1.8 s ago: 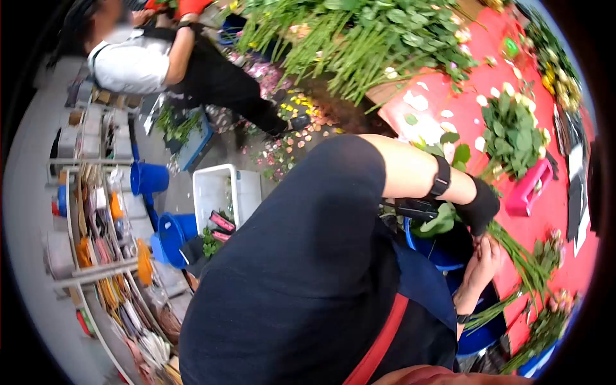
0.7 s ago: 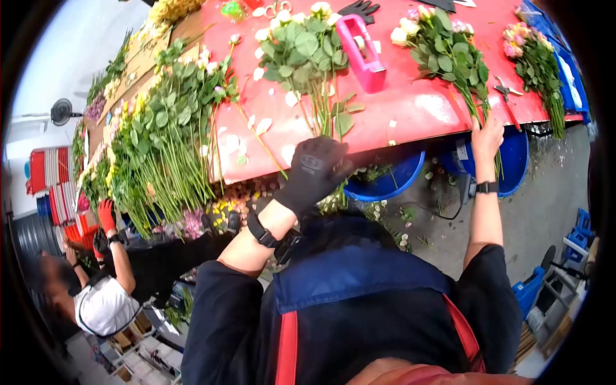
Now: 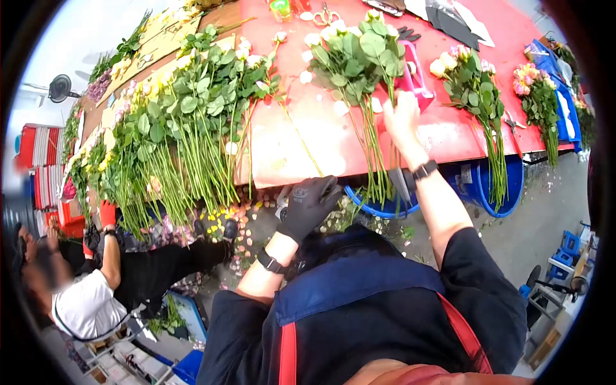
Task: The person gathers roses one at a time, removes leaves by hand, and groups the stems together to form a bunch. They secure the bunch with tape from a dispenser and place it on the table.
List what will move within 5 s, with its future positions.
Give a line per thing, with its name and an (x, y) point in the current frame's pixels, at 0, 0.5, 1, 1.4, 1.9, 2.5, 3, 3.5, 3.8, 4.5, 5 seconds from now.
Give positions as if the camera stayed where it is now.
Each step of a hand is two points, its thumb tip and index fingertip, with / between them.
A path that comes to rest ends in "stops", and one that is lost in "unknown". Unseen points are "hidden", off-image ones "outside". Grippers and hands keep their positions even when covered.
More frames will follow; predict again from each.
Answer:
bunch of mixed white, pink and yellow roses: (383, 63) (255, 127) (187, 172) (164, 190) (170, 184) (177, 173) (178, 172) (183, 180) (186, 189) (161, 209) (146, 212)
single pale pink rose: (287, 111) (287, 111) (287, 111) (288, 107) (254, 89) hidden hidden hidden hidden hidden hidden
lilac-pink rose stems: hidden hidden hidden hidden hidden (259, 80) (221, 72) (174, 167) (170, 183) hidden hidden
left hand: (338, 193)/(333, 179) (247, 159)/(255, 160) (196, 219)/(192, 200) (173, 216)/(175, 205) (184, 209)/(184, 197) (190, 201)/(195, 190) (177, 188)/(191, 178) (180, 203)/(185, 190) (185, 208)/(190, 196) (178, 229)/(171, 215) (147, 215)/(154, 210)
right hand: (389, 101)/(395, 96) (289, 193)/(294, 189) (210, 217)/(213, 215) (296, 118)/(303, 116) (242, 112)/(255, 111) (262, 112)/(268, 111) (255, 131)/(254, 126) (224, 210)/(215, 203) (226, 209)/(219, 205) (183, 230)/(188, 223) (195, 137)/(203, 138)

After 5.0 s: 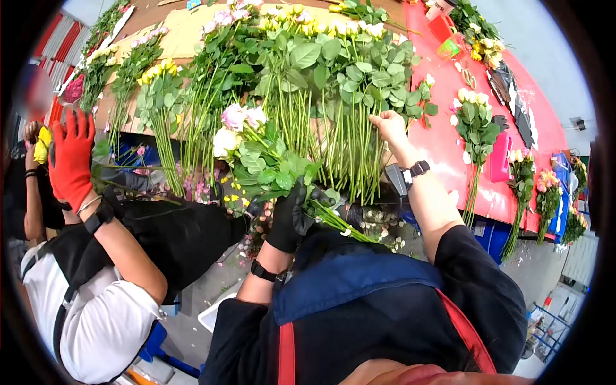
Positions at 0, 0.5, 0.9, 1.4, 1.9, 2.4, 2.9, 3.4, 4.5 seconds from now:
bunch of mixed white, pink and yellow roses: (274, 171) (277, 156) (279, 162) (256, 180) (239, 188) (225, 190) (233, 175) (225, 185) (228, 199)
peach rose stems: (390, 87) (372, 84) (283, 152) (256, 172) hidden hidden hidden hidden hidden
yellow rose stems: hidden hidden hidden hidden (274, 65) (293, 55) (229, 157) (209, 173) hidden
left hand: (299, 181)/(312, 177) (302, 170)/(315, 163) (303, 192)/(313, 183) (278, 198)/(283, 190) (256, 200)/(268, 189) (237, 196)/(251, 188) (238, 191)/(251, 180) (241, 197)/(246, 186) (253, 225)/(251, 214)
right hand: (371, 115)/(378, 121) (396, 175)/(395, 170) (349, 207)/(349, 203) (317, 225)/(315, 218) (261, 98)/(278, 95) (288, 80)/(300, 79) (291, 205)/(288, 200) (263, 163)/(271, 166) (212, 82)/(219, 90)

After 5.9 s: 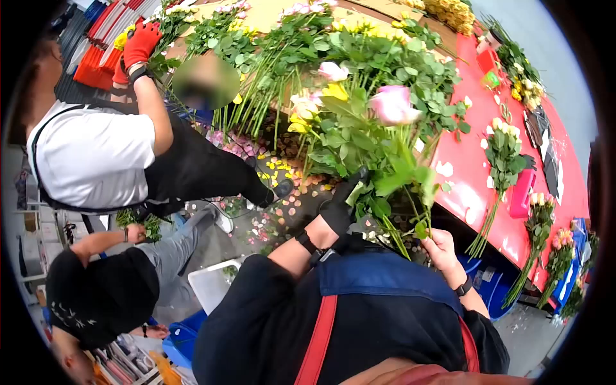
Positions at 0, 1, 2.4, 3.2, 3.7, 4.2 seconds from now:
bunch of mixed white, pink and yellow roses: (348, 154) (477, 231) (516, 241) (516, 228) (525, 237) (527, 236)
long-stemmed pink rose: (402, 164) (478, 253) hidden hidden hidden hidden
left hand: (364, 172)/(379, 169) (480, 249)/(484, 248) (520, 256)/(526, 248) (521, 240)/(522, 234) (533, 252)/(528, 243) (534, 254)/(533, 242)
right hand: (422, 238)/(419, 243) (475, 300)/(475, 296) (523, 267)/(523, 257) (531, 208)/(529, 209) (530, 245)/(527, 245) (530, 226)/(532, 221)

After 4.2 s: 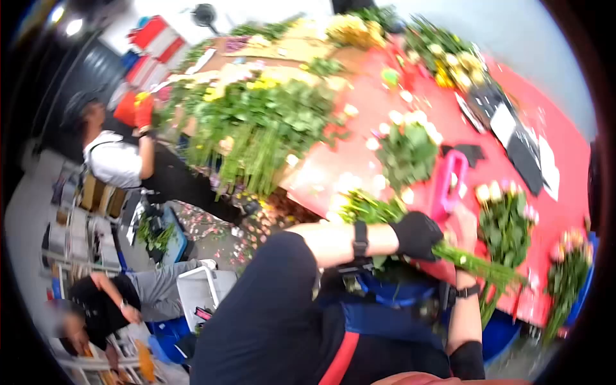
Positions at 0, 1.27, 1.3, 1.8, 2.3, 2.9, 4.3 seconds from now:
bunch of mixed white, pink and yellow roses: (404, 231) (370, 257) (370, 257) (346, 241) (335, 230) (494, 240) (506, 239)
left hand: (432, 260)/(428, 242) (364, 269)/(359, 263) (364, 269)/(358, 263) (338, 260)/(335, 246) (361, 281)/(358, 255) (253, 57)/(254, 50) (308, 225)/(311, 217)
right hand: (450, 226)/(454, 219) (378, 253)/(378, 244) (375, 253)/(374, 246) (349, 259)/(347, 264) (389, 297)/(406, 276) (465, 337)/(471, 335) (372, 210)/(380, 210)

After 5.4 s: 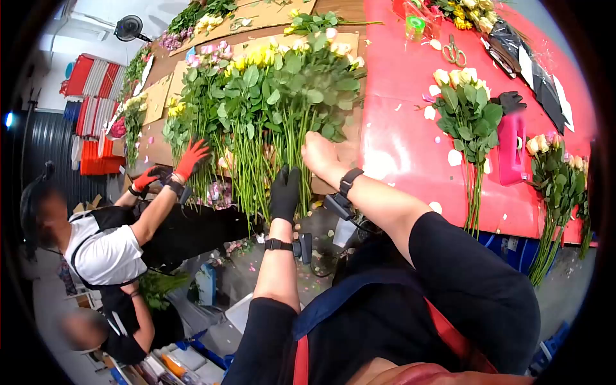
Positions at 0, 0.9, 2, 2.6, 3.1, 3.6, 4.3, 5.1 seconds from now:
large bundle of mauve roses: (181, 29) hidden outside outside (385, 73) (482, 142) (432, 130) (427, 132)
bunch of cream-white roses: (469, 120) (469, 120) (469, 120) (469, 120) (469, 120) (474, 127) (481, 136) (498, 129)
left hand: (297, 171)/(285, 166) (288, 176)/(276, 171) outside outside (396, 27)/(420, 27) (465, 85)/(499, 111) (406, 128)/(435, 127) (434, 190)/(419, 157)
right hand: (308, 147)/(310, 142) (331, 110)/(338, 108) unknown

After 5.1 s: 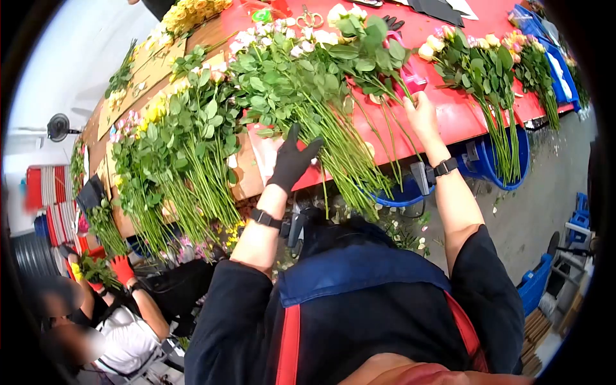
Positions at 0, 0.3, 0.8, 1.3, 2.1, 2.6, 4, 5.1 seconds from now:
bunch of cream-white roses: (375, 58) (379, 57) (320, 102) (268, 134) (246, 188) (243, 183) (256, 167) (201, 235)
left hand: (318, 144)/(293, 124) (308, 153)/(306, 148) (312, 141)/(320, 136) (266, 199)/(258, 181) (226, 205)/(245, 192) (228, 213)/(235, 202) (238, 202)/(253, 187) (195, 247)/(194, 231)
right hand: (403, 100)/(411, 101) (421, 110)/(430, 109) (374, 181)/(376, 182) (314, 201)/(317, 201) (281, 237)/(285, 234) (311, 113)/(323, 109) (321, 214)/(320, 214) (200, 176)/(214, 177)

